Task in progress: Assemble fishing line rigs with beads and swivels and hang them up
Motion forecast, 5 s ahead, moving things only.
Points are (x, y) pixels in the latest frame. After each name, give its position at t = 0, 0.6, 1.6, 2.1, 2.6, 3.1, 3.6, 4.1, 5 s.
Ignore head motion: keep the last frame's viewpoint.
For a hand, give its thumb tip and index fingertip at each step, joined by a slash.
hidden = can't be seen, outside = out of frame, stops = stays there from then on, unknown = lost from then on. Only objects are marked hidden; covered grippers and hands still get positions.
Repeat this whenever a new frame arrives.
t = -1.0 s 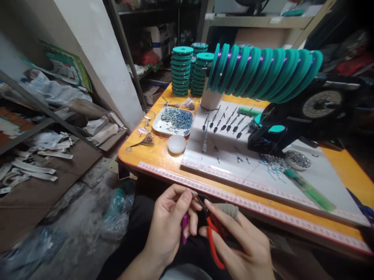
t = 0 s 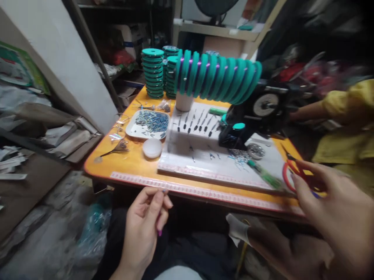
red-handled scissors: (299, 173) (283, 167) stops
pink-handled needle tool: (160, 230) (139, 223) hidden hidden (127, 159) stops
fishing line rig with sinker and beads: (177, 148) (177, 148) (177, 148) (177, 148) (169, 150) (166, 153) (166, 199) (165, 194) (168, 199)
left hand: (163, 191)/(165, 197) (145, 186)/(145, 193) (152, 203)/(159, 199) (142, 169)/(152, 170) (163, 142)/(178, 146) (167, 148)/(177, 164) (168, 182)/(179, 202) (168, 193)/(180, 198) (165, 219)/(183, 240)
right hand: (298, 172)/(297, 162) (183, 172)/(171, 156) (169, 178)/(165, 192) (176, 186)/(169, 201) (166, 198)/(157, 198) (173, 113)/(167, 127) (177, 110)/(182, 132) (169, 137)/(160, 148) (160, 209)/(160, 213)

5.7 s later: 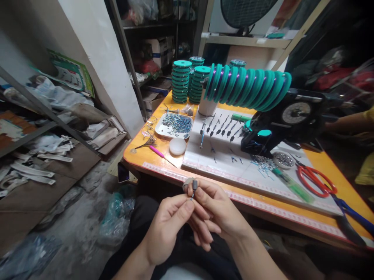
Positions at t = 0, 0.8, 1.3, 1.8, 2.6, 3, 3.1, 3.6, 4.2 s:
fishing line rig with sinker and beads: (195, 186) (195, 183) (211, 124) (205, 131) (191, 178) (192, 180) (192, 180) (191, 176) (193, 172)
left hand: (194, 200)/(207, 221) (193, 144)/(200, 139) (209, 125)/(213, 137) (211, 129)/(217, 140) (204, 155)/(215, 159) (198, 164)/(208, 177) (198, 164)/(208, 178) (202, 160)/(206, 174) (201, 163)/(208, 170)
right hand: (195, 187)/(189, 196) (198, 187)/(198, 191) (215, 96)/(208, 110) (212, 90)/(223, 112) (212, 88)/(222, 114) (213, 94)/(222, 114) (213, 91)/(223, 114) (214, 89)/(224, 113) (214, 92)/(211, 110)

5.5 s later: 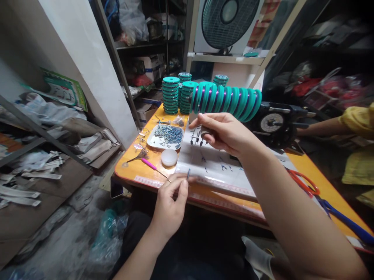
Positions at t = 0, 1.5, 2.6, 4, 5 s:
fishing line rig with sinker and beads: (188, 176) (187, 189) (186, 164) hidden hidden
left hand: (187, 180)/(196, 181) (196, 156)/(205, 160) (194, 166)/(198, 179) (196, 126)/(200, 141) (198, 119)/(201, 118)
right hand: (196, 113)/(191, 129) (197, 103)/(198, 122) (188, 167)/(187, 168) unknown

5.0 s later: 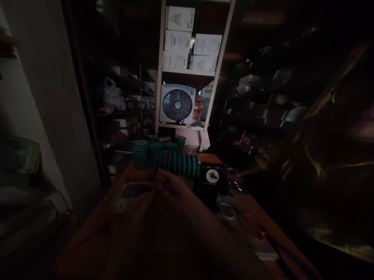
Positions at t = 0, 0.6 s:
left hand: (158, 185)/(161, 182) (156, 208)/(161, 202)

